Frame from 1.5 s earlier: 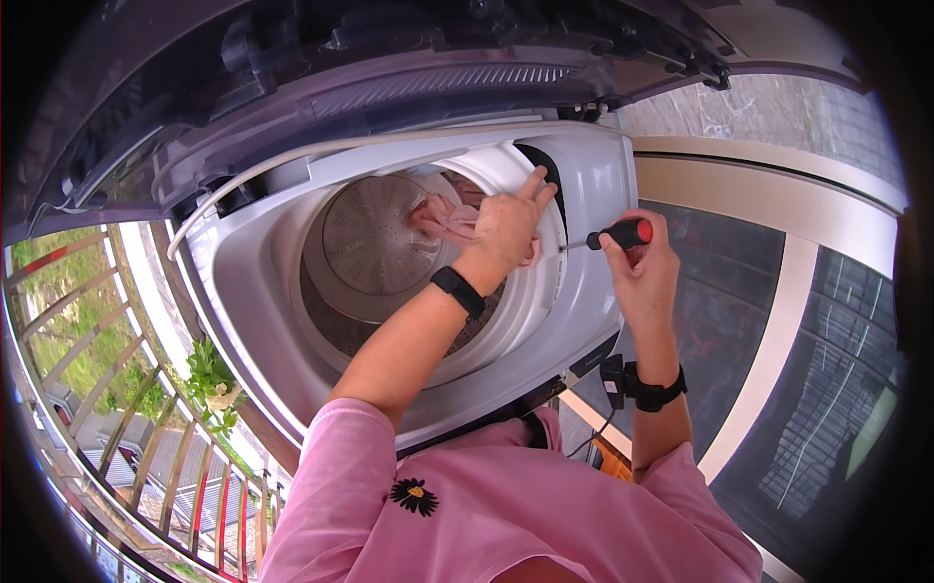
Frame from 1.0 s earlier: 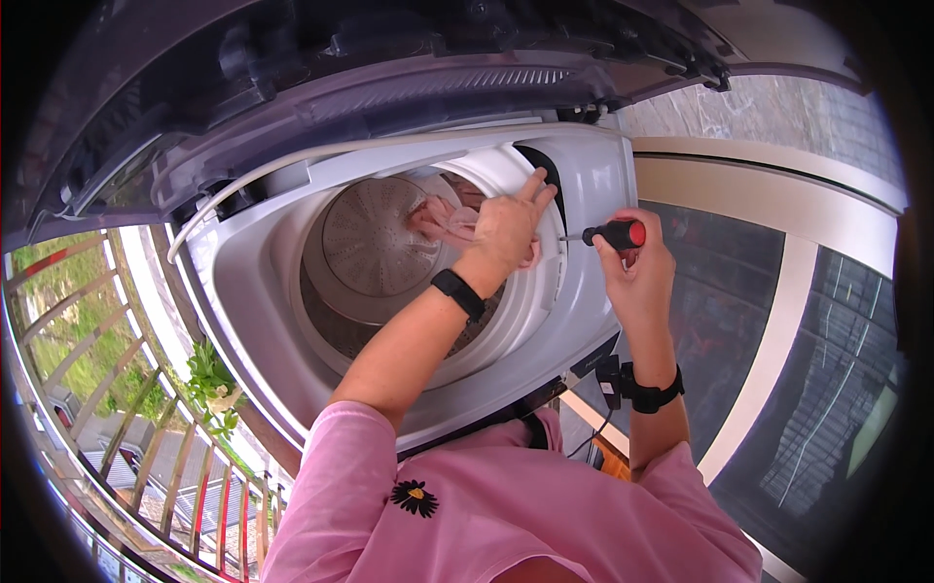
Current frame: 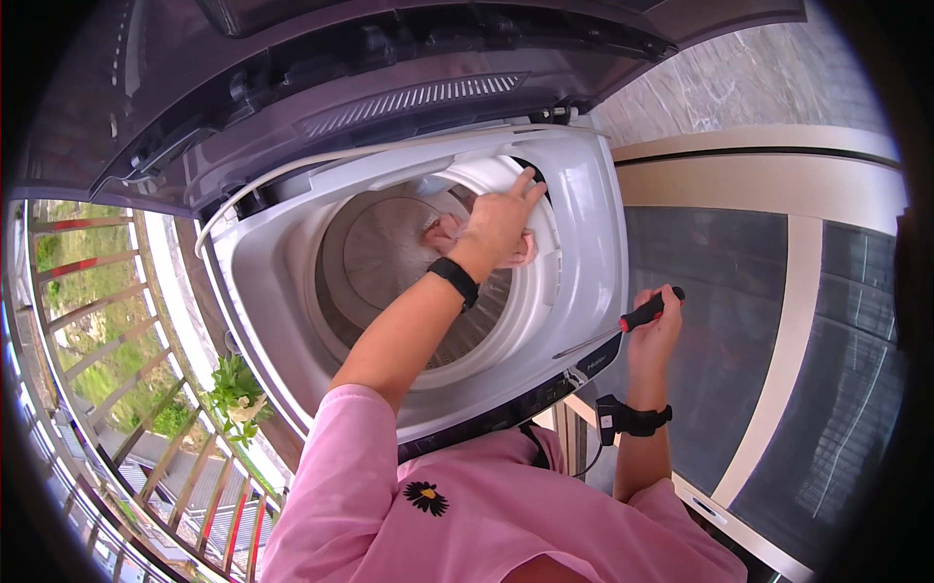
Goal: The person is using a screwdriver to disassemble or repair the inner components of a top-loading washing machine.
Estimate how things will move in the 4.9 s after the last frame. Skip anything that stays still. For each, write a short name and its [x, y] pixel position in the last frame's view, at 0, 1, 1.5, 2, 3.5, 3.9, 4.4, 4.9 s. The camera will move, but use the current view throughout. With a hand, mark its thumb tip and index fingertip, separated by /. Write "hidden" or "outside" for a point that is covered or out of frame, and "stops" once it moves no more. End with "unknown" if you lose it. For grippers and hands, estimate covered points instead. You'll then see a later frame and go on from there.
red and black screwdriver: [632, 321] [531, 349] [539, 361] [532, 362] [526, 364] stops
pink cloth: [460, 236] [498, 250] [510, 240] [521, 213] [520, 226] [481, 213] [518, 218] [489, 223]
left hand: [510, 233]/[535, 191] [503, 234]/[531, 192] [508, 230]/[508, 195] [522, 219]/[513, 204] [513, 230]/[518, 221] [464, 205]/[484, 204] [540, 241]/[537, 223] [534, 237]/[490, 209]
right hand: [667, 290]/[661, 294] [513, 307]/[525, 299] [519, 323]/[536, 293] [517, 327]/[538, 290] [509, 333]/[538, 288] stops

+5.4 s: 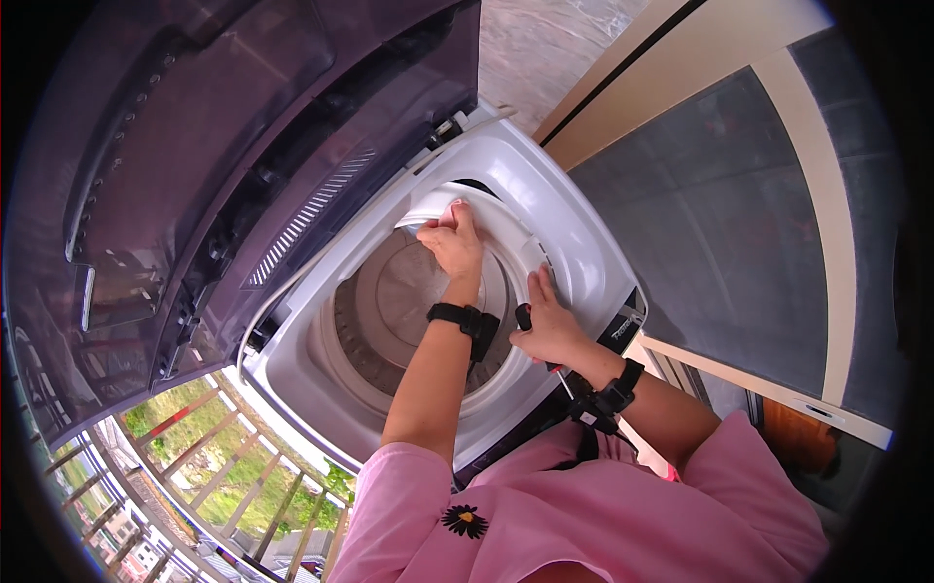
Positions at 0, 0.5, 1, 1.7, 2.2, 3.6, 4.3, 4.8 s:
red and black screwdriver: [550, 363] [551, 357] [560, 353] [576, 297] [554, 298] [557, 277] [519, 246] [557, 272]
pink cloth: [445, 222] [485, 221] [504, 226] [508, 240] [513, 244] [504, 239] [486, 261] [504, 235]
left hand: [459, 209]/[437, 230] [488, 224]/[483, 205] [510, 224]/[482, 197] [516, 246]/[474, 197] [518, 228]/[480, 200] [475, 224]/[473, 194] stops
right hand: [519, 339]/[539, 281] [515, 335]/[541, 280] [527, 325]/[542, 293] [569, 321]/[589, 294] [547, 320]/[559, 301] [556, 295]/[561, 270] [523, 264]/[523, 240] [560, 291]/[563, 265]

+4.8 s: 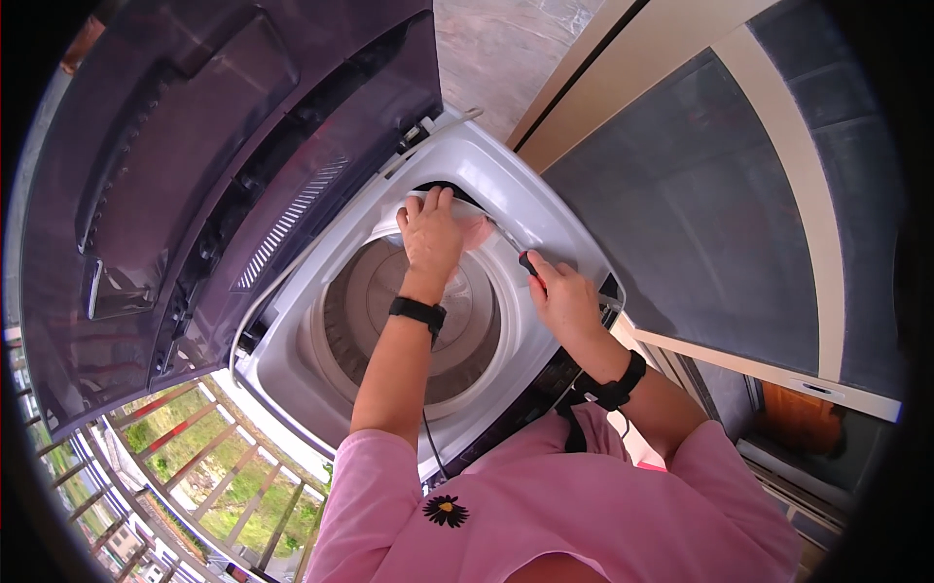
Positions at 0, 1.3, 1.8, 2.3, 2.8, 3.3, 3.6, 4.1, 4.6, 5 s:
red and black screwdriver: [527, 262] [529, 258] [541, 270] [562, 264] [557, 273] [601, 294] [620, 310] [642, 258] [653, 231] [654, 206]
pink cloth: [474, 232] [472, 231] [480, 243] [479, 256] [474, 253] [420, 250] [412, 202] [419, 233] [434, 205] [448, 291]
left hand: [448, 224]/[445, 192] [461, 219]/[449, 197] [445, 219]/[449, 197] [480, 250]/[453, 197] [486, 252]/[462, 214] [399, 241]/[414, 240] [423, 199]/[432, 207] [414, 222]/[425, 229] [435, 194]/[426, 199] [416, 265]/[416, 260]
right hand: [531, 281]/[532, 255] [531, 270]/[532, 252] [547, 285]/[548, 265] [568, 266]/[561, 263] [566, 284]/[557, 270] [616, 310]/[602, 285] [637, 326]/[623, 301] [660, 273]/[641, 253] [672, 244]/[651, 224] [662, 239]/[646, 217]

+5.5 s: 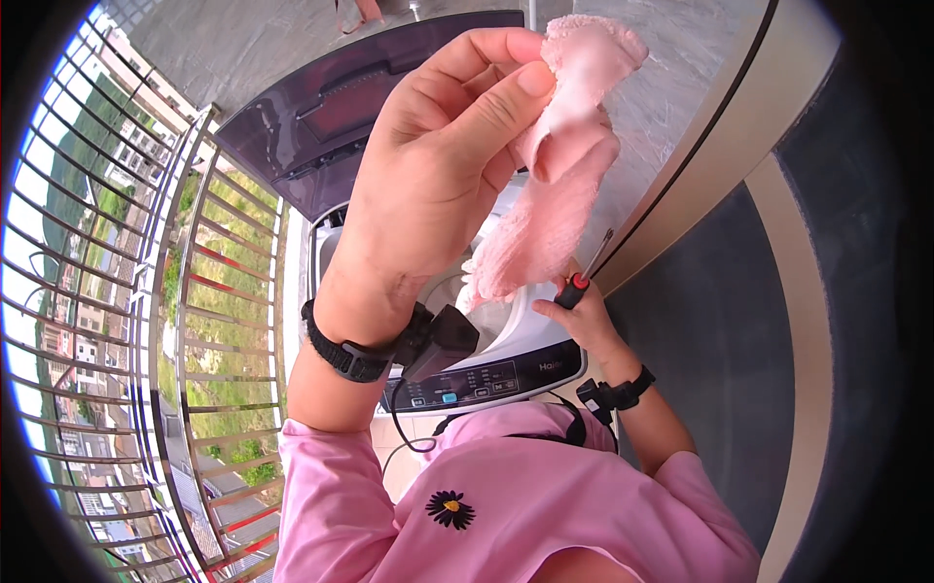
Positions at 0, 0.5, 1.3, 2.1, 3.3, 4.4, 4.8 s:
red and black screwdriver: [576, 286] [735, 266] [764, 294] [600, 294] [606, 284] [497, 246] [499, 249]
pink cloth: [558, 175] [646, 281] [578, 257] [455, 271] [496, 283] [476, 299] [476, 299]
left hand: [515, 77]/[551, 57] [647, 257]/[629, 240] [536, 228]/[557, 215] [481, 297]/[486, 290] [501, 301]/[512, 302] stops
right hand: [538, 310]/[554, 288] [680, 253]/[694, 263] [715, 280]/[730, 289] [585, 312]/[580, 292] [589, 307]/[587, 291] [495, 271]/[492, 255] [506, 267]/[502, 264]

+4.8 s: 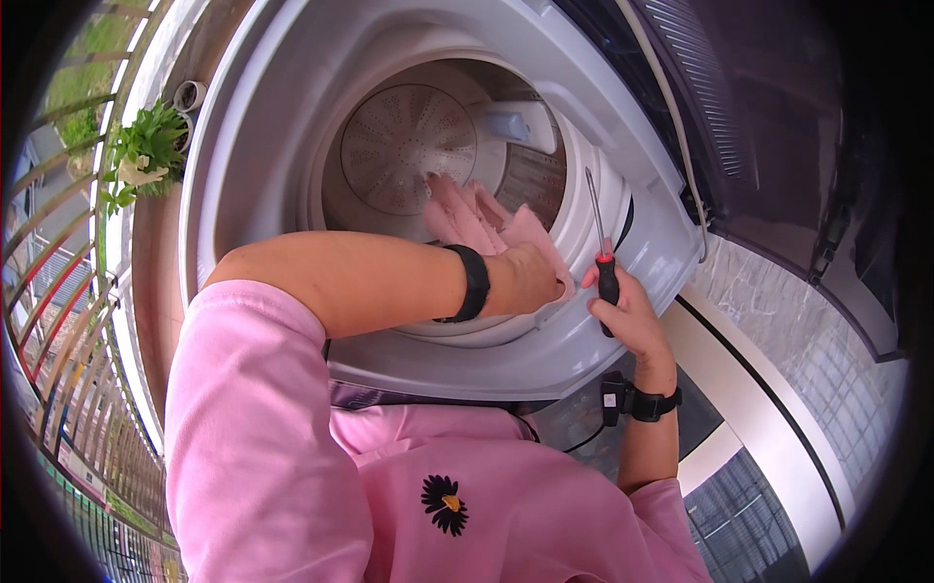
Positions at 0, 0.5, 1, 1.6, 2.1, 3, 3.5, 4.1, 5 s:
red and black screwdriver: [606, 268] [566, 276] [597, 274] [602, 279] [601, 281] [591, 280] [600, 270] [594, 281] [596, 309]
pink cloth: [493, 230] [505, 243] [505, 249] [475, 193] [487, 324] [499, 272] [441, 226] [438, 209] [451, 245]
left hand: [524, 297]/[540, 289] [530, 318]/[539, 311] [519, 332]/[522, 332] [530, 285]/[520, 281] [504, 328]/[494, 326] [488, 316]/[491, 312] [472, 303]/[469, 301] [460, 292]/[458, 296] [500, 323]/[482, 312]
right hand: [595, 305]/[589, 284] [556, 315]/[560, 309] [579, 307]/[573, 283] [587, 309]/[591, 303] [581, 307]/[578, 290] [577, 304]/[575, 258] [574, 298]/[577, 281] [561, 307]/[567, 303] [568, 334]/[573, 326]

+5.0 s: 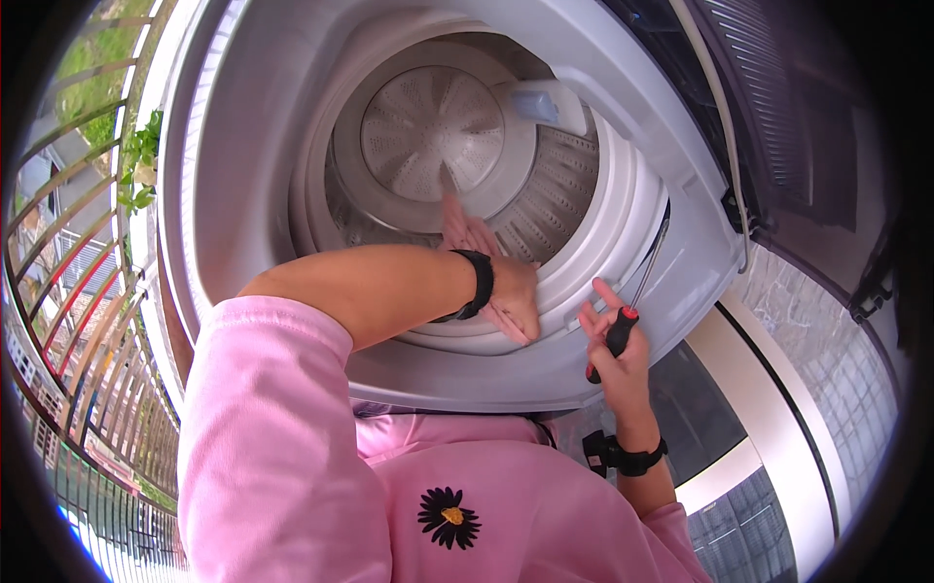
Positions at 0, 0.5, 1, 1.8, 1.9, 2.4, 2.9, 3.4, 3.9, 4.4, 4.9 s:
red and black screwdriver: [625, 321] [632, 316] [632, 343] [637, 381] [637, 380] [632, 380] [633, 377] [637, 380] [644, 384] stops
pink cloth: [473, 240] [474, 247] [490, 270] [499, 298] [500, 297] [501, 302] [498, 299] [550, 253] [578, 299] [543, 288] [535, 287]
left hand: [522, 325]/[504, 314] [516, 324]/[500, 308] [517, 318]/[496, 302] [507, 316]/[496, 317] [510, 319]/[496, 318] [519, 328]/[504, 302] [513, 323]/[499, 305] [564, 318]/[576, 293] [548, 344]/[565, 334] [509, 357]/[530, 346] [534, 344]/[548, 331]
right hand: [593, 345]/[597, 337] [605, 345]/[598, 322] [607, 374]/[608, 362] [648, 402]/[663, 392] [647, 401]/[662, 392] [632, 396]/[651, 391] [635, 394]/[652, 390] [641, 393]/[654, 391] stops

